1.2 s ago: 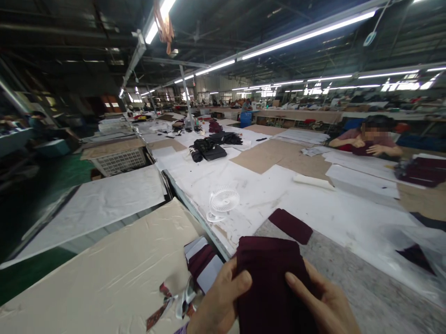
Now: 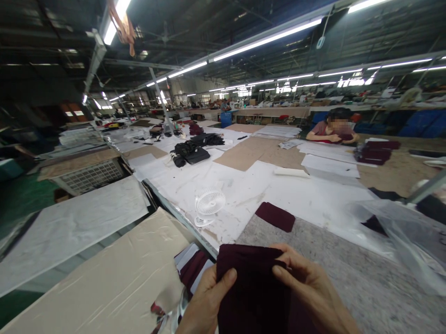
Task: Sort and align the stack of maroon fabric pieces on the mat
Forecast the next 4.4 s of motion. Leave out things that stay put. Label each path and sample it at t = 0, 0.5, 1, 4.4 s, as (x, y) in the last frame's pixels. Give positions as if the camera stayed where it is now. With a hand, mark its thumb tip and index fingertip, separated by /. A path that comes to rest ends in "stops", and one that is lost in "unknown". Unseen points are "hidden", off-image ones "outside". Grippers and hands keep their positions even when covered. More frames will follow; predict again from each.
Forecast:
stack of maroon fabric pieces: (254, 289) (249, 278) (248, 277) (266, 293)
left hand: (236, 268)/(240, 259) (232, 258)/(236, 248) (235, 266)/(241, 252) (250, 281)/(256, 271)
right hand: (271, 264)/(275, 278) (274, 262)/(258, 249) (266, 263)/(258, 252) (294, 284)/(295, 297)

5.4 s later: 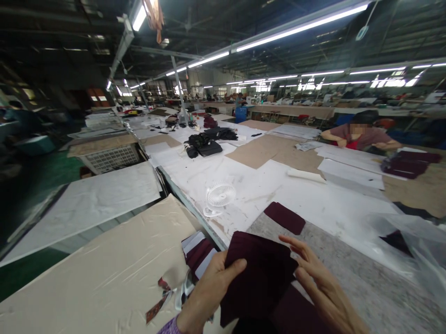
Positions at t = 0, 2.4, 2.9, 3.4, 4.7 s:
left hand: (249, 261)/(256, 253) (227, 239)/(257, 245) (227, 238)/(249, 236) (223, 234)/(245, 233) (243, 266)/(243, 246)

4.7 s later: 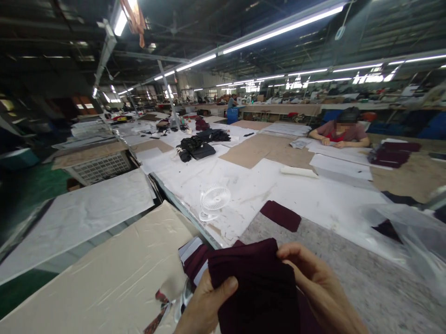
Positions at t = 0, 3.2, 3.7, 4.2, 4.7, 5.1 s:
stack of maroon fabric pieces: (254, 289) (251, 290) (247, 286) (248, 287) (248, 279) (248, 281)
left hand: (235, 276)/(236, 253) (221, 254)/(218, 259) (217, 250)/(217, 255) (219, 247)/(227, 252) (210, 256)/(230, 248) (212, 246)/(233, 244)
right hand: (278, 258)/(275, 249) (266, 285)/(254, 259) unknown

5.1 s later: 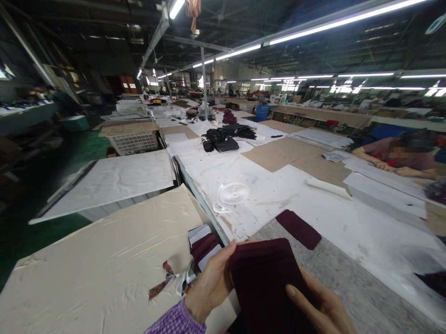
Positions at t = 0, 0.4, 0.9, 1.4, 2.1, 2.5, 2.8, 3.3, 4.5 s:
stack of maroon fabric pieces: (269, 287) (275, 292) (321, 298) outside outside outside outside outside outside
left hand: (236, 240)/(257, 245) (267, 288)/(263, 251) (305, 282)/(292, 252) outside outside outside outside outside outside
right hand: (287, 285)/(275, 259) (289, 279)/(277, 262) (354, 302)/(342, 288) outside outside outside outside outside outside

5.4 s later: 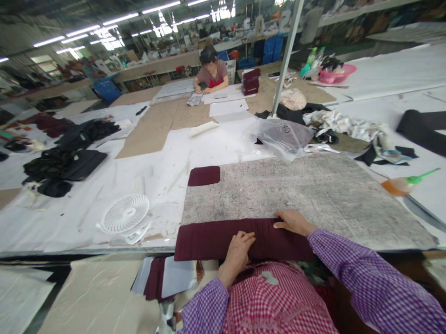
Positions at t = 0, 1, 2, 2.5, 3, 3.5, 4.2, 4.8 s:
left hand: (248, 248)/(257, 239) (259, 252)/(266, 240) (250, 249)/(258, 241) (249, 247)/(258, 240) (249, 249)/(261, 236) (251, 254)/(262, 239) (248, 251)/(260, 235) (249, 251)/(261, 236)
right hand: (276, 223)/(278, 219) (263, 228)/(262, 225) (276, 228)/(275, 223) (276, 227)/(276, 223) (275, 227)/(274, 222) (276, 224)/(277, 218) (277, 225)/(278, 219) (281, 222)/(282, 218)

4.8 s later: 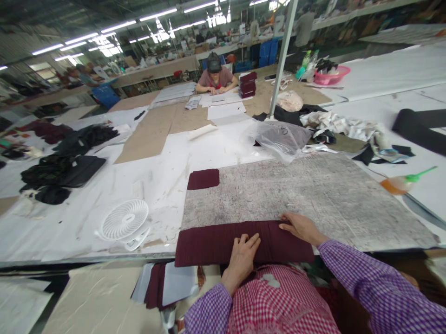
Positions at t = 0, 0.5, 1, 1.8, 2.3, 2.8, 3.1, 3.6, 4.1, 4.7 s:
left hand: (250, 255)/(262, 239) (250, 255)/(262, 238) (251, 255)/(262, 238) (254, 248)/(263, 239) (263, 243)/(261, 240) (265, 242)/(263, 236) (266, 242)/(270, 237) (265, 242)/(270, 237) (266, 242)/(270, 237) (265, 243)/(274, 237)
right hand: (282, 224)/(283, 221) (288, 225)/(290, 223) (290, 225)/(291, 224) (291, 225)/(292, 223) (291, 225)/(291, 223) (290, 224)/(291, 223) (291, 224)/(292, 222) (294, 225)/(294, 223) stops

